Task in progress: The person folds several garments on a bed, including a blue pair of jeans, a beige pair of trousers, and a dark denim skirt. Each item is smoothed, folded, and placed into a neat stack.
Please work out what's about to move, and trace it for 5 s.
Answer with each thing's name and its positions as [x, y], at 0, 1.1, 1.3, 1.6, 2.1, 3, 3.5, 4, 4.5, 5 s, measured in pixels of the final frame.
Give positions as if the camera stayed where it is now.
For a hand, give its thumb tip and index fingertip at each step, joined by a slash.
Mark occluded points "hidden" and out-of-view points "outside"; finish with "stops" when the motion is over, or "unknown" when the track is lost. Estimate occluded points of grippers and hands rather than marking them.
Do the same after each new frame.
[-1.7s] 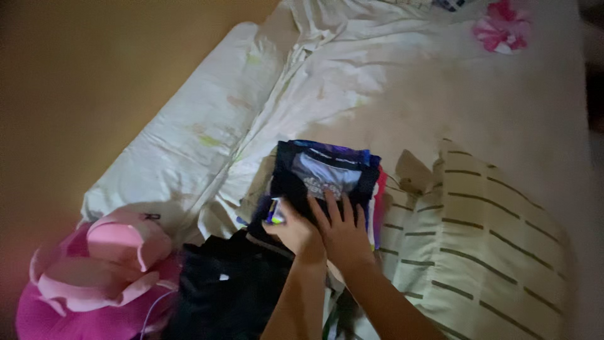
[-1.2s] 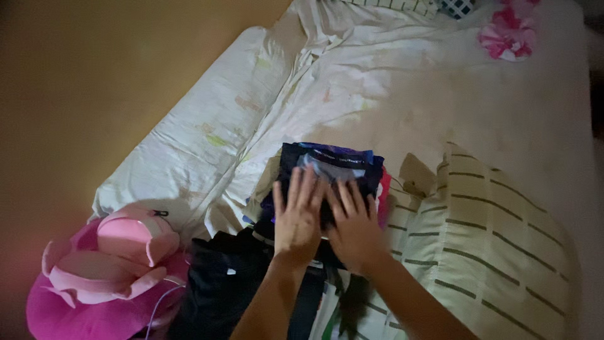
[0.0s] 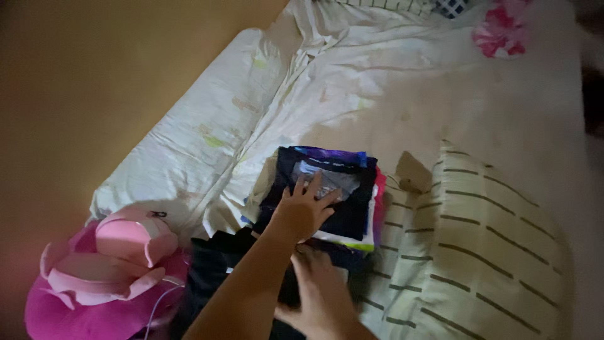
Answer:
folded black T-shirt: [247, 293] [264, 261] [268, 260] [266, 240] [291, 134] [329, 174] [332, 173] [328, 178] stops
left hand: [332, 213]/[339, 190] [329, 215]/[340, 198] [334, 211]/[340, 200] [325, 194]/[328, 185] [276, 166]/[276, 147] [299, 182]/[294, 172] [328, 190]/[322, 156] [332, 206]/[329, 174] [332, 220]/[322, 180] [318, 254]/[290, 205]
right hand: [275, 302]/[289, 248] [271, 283]/[269, 256] [283, 268]/[271, 232] [303, 228]/[292, 215] [334, 151]/[320, 122] [341, 213]/[330, 197] [342, 202]/[343, 169] [340, 212]/[347, 181] [338, 224]/[351, 183] [345, 247]/[364, 200]

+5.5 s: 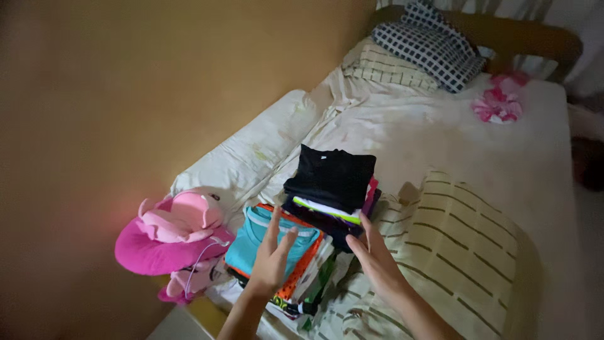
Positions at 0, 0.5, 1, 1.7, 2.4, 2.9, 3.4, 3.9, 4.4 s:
left hand: [291, 231]/[276, 209] [266, 248]/[259, 226] [242, 248]/[250, 223] [239, 243]/[254, 219] [248, 241]/[265, 219] [255, 239]/[269, 216] [251, 242]/[265, 219] [240, 248]/[254, 224] [222, 257]/[239, 230]
right hand: [350, 237]/[361, 216] [359, 246]/[366, 226] [358, 251]/[355, 232] [379, 241]/[362, 224] [406, 223]/[381, 211] [399, 218]/[375, 208] [391, 217]/[368, 210] [374, 216]/[353, 210] [359, 217]/[339, 210]

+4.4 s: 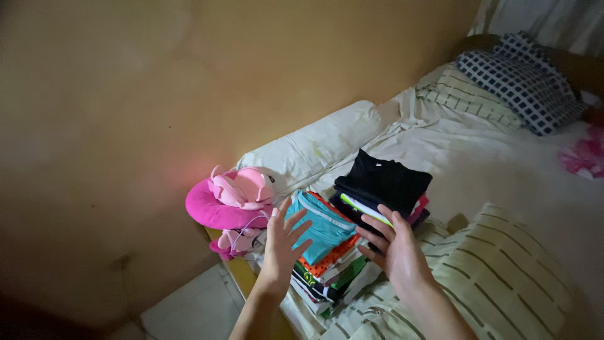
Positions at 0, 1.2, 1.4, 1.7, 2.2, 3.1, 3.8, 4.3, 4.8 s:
left hand: [273, 214]/[287, 200] [260, 211]/[274, 199] [257, 212]/[271, 199] [256, 215]/[270, 201] [257, 213]/[271, 200] [257, 197]/[271, 184] stops
right hand: [399, 215]/[379, 207] [380, 201]/[362, 197] [376, 200]/[358, 198] [374, 200]/[354, 197] [376, 200]/[355, 199] [373, 191]/[353, 189] [371, 187]/[350, 185] [374, 183]/[351, 181] unknown

